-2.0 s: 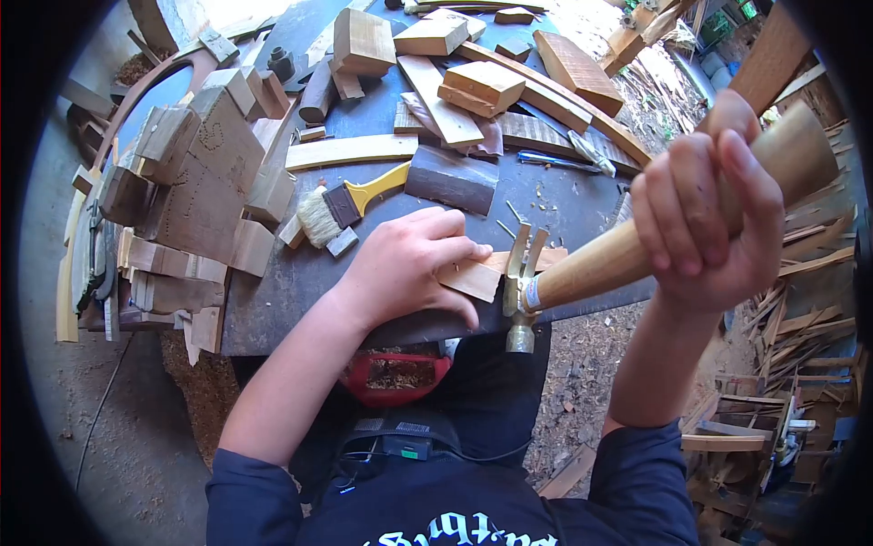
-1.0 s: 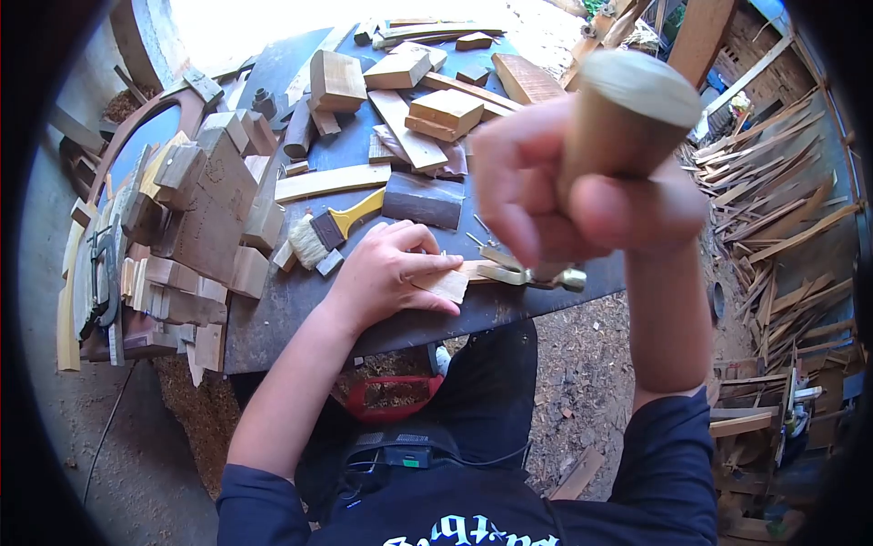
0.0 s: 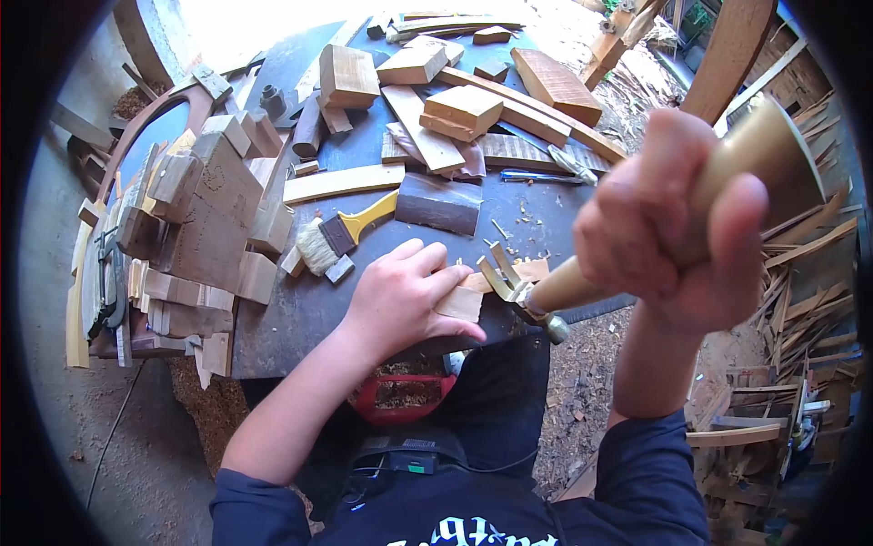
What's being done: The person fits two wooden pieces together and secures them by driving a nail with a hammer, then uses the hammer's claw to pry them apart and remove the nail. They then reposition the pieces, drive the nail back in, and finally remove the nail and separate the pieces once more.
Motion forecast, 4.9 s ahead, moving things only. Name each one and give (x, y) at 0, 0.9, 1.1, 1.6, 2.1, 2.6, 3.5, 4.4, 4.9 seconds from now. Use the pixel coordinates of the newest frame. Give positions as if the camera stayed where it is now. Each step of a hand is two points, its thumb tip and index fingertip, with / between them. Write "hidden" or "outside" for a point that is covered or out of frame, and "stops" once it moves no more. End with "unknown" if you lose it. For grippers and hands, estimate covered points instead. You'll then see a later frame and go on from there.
claw hammer with wooden handle: (600, 266) (606, 305) (604, 303) (549, 250) (452, 205) (493, 209) (549, 196) (506, 186) (538, 159)
right hand: (755, 160)/(665, 204) (767, 329)/(734, 318) (756, 338)/(733, 318) (719, 322)/(685, 265) (488, 34)/(518, 120) (644, 86)/(608, 148) (614, 17)/(601, 68) (720, 115)/(605, 152) (717, 166)/(578, 183)

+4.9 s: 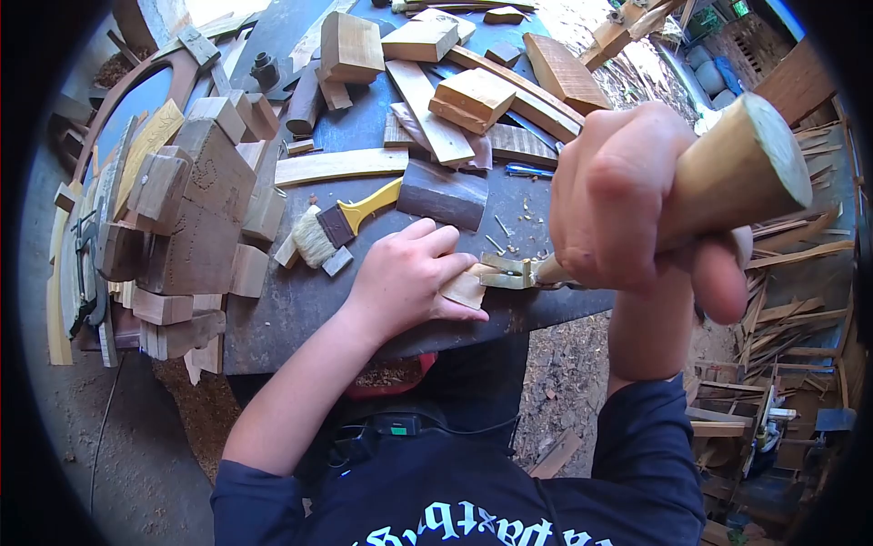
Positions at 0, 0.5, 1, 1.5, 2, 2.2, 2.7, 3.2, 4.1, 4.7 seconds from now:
claw hammer with wooden handle: (614, 239) (611, 246) (598, 311) (585, 372) (590, 414) (583, 424) (566, 408) (653, 382) (689, 449) (482, 367)
two wooden pieces nailed together: (477, 281) (483, 277) (483, 281) (495, 285) (493, 284) (500, 286) (531, 301) (532, 253) (549, 258) (505, 291)
left hand: (481, 315)/(466, 262) (481, 313)/(464, 261) (481, 321)/(466, 264) (480, 320)/(491, 262) (474, 330)/(471, 271) (487, 340)/(477, 281) (521, 341)/(510, 283) (536, 300)/(501, 268) (550, 300)/(517, 252) (500, 316)/(484, 254)
right hand: (764, 314)/(640, 263) (760, 127)/(692, 159) (768, 251)/(716, 263) (680, 471)/(675, 444) (605, 511)/(628, 491) (591, 516)/(610, 500) (588, 484)/(595, 473) (672, 425)/(712, 391) (737, 512)/(785, 431) (418, 354)/(474, 311)

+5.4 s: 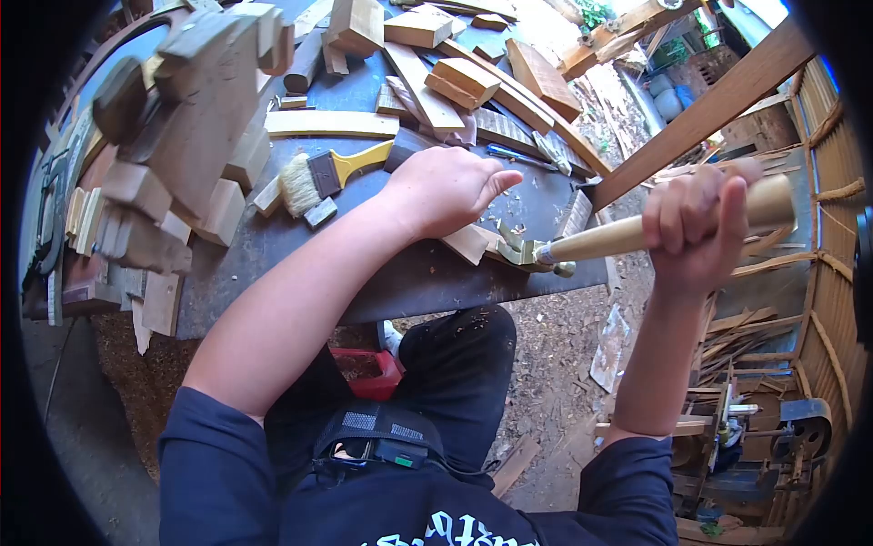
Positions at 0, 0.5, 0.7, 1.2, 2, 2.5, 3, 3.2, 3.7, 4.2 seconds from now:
claw hammer with wooden handle: (621, 236) (618, 226) (611, 225) (631, 227) (634, 199) (635, 196) (649, 199) (630, 184) (598, 137) (627, 134)
two wooden pieces nailed together: (477, 242) (479, 239) (476, 237) (479, 239) (482, 231) (484, 227) (479, 226) (483, 224) (479, 223) (476, 221)
left hand: (512, 177)/(480, 190) (498, 186)/(475, 190) (500, 186)/(472, 188) (507, 180)/(473, 190) (500, 164)/(470, 180) (505, 163)/(474, 177) (496, 156)/(469, 177) (505, 158)/(475, 175) (504, 142)/(475, 165) (495, 132)/(475, 161)
right hand: (741, 177)/(729, 187) (744, 218)/(734, 220) (735, 225)/(729, 225) (730, 215)/(734, 218) (710, 140)/(710, 148) (706, 149)/(706, 155) (720, 152)/(731, 166) (679, 123)/(695, 139) (593, 72)/(623, 79) (645, 97)/(656, 96)

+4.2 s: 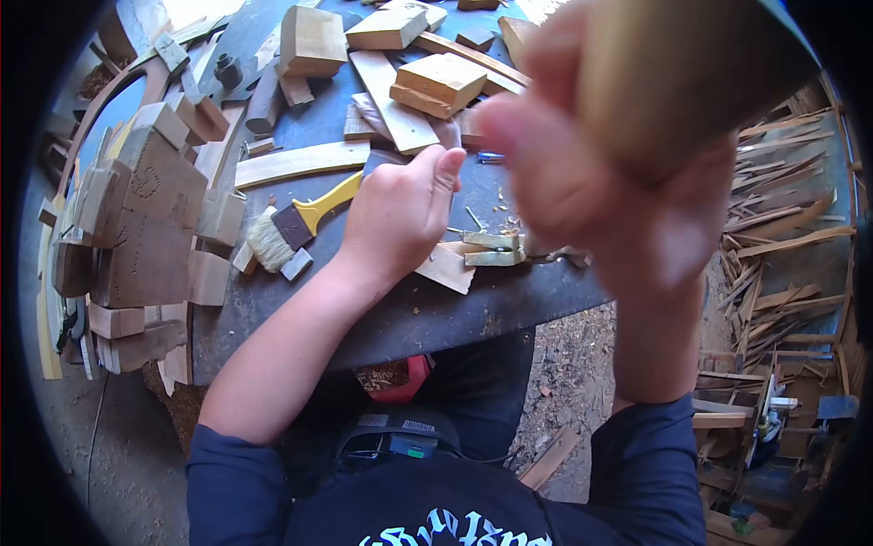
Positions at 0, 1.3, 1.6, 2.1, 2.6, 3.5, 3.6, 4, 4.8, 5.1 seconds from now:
claw hammer with wooden handle: (600, 171) (640, 206) (630, 204) (627, 195) (607, 131) (676, 269) (668, 294) (639, 323) (583, 259) (592, 235)
two wooden pieces nailed together: (450, 262) (455, 256) (456, 254) (458, 243) (460, 242) (470, 228) (472, 239) (472, 291) (457, 293) (465, 276)
left hand: (459, 155)/(449, 186) (469, 157)/(440, 174) (482, 150)/(450, 168) (464, 145)/(442, 168) (477, 153)/(443, 167) (477, 274)/(470, 204) (464, 286)/(475, 219) (456, 328)/(484, 261) (453, 338)/(454, 275) (462, 315)/(459, 250)
right hand: (631, 99)/(651, 93) (680, 100)/(712, 110) (733, 126)/(740, 134) (647, 166)/(658, 151) (532, 95)/(565, 66) (796, 268)/(797, 286) (787, 298)/(789, 314) (703, 241)/(731, 269) (493, 186)/(564, 205) (574, 141)/(638, 156)

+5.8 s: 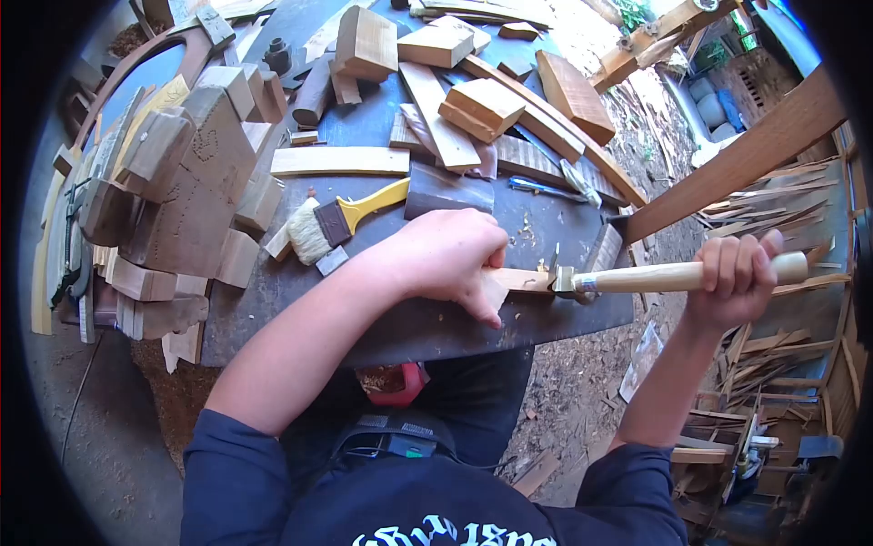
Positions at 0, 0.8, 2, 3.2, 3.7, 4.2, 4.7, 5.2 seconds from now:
claw hammer with wooden handle: (662, 277) (700, 280) (672, 266) (694, 275) (705, 277) (698, 311) (682, 281) (639, 204)
two wooden pieces nailed together: (505, 283) (521, 283) (520, 278) (633, 316) (515, 282) (491, 296) (501, 281) (487, 277)
left hand: (489, 322)/(484, 266) (495, 324)/(487, 263) (494, 316)/(488, 261) (653, 516)/(689, 523) (493, 330)/(503, 264) (487, 331)/(504, 270) (484, 337)/(497, 262) (480, 328)/(482, 255)
right hand: (759, 242)/(765, 255) (720, 223)/(740, 240) (746, 219)/(759, 231) (742, 223)/(749, 231) (749, 223)/(739, 235) (787, 256)/(761, 288) (690, 206)/(688, 246) (576, 133)/(587, 171)

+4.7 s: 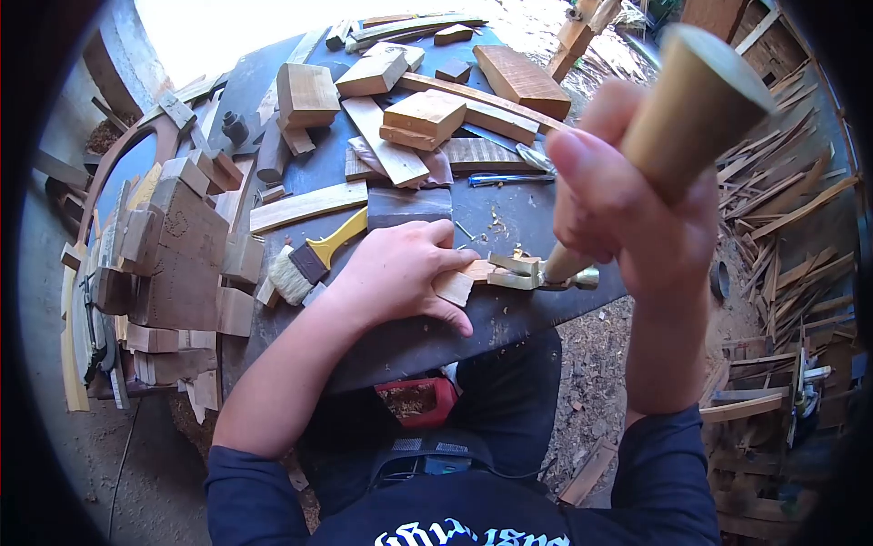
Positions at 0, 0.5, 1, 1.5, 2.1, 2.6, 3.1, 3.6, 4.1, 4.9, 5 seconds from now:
claw hammer with wooden handle: (593, 218) (503, 153) (606, 212) (636, 242) (645, 171) (482, 68) (666, 209) (664, 203) (572, 210) (581, 224) (543, 223)
left hand: (467, 338)/(468, 262) (463, 329)/(451, 258) (466, 325)/(460, 255) (460, 320)/(466, 253) (466, 325)/(468, 252) (488, 348)/(475, 258) (466, 327)/(466, 261) (466, 323)/(463, 261) (465, 321)/(458, 261) (461, 315)/(449, 256) (462, 315)/(451, 257)
right hand: (565, 130)/(592, 177) (393, 118)/(434, 145) (690, 124)/(683, 158) (751, 195)/(738, 217) (567, 138)/(579, 155) (474, 128)/(495, 136) (652, 114)/(650, 134) (646, 107)/(646, 136) (615, 90)/(611, 110) (671, 110)/(672, 141) (599, 94)/(604, 119)

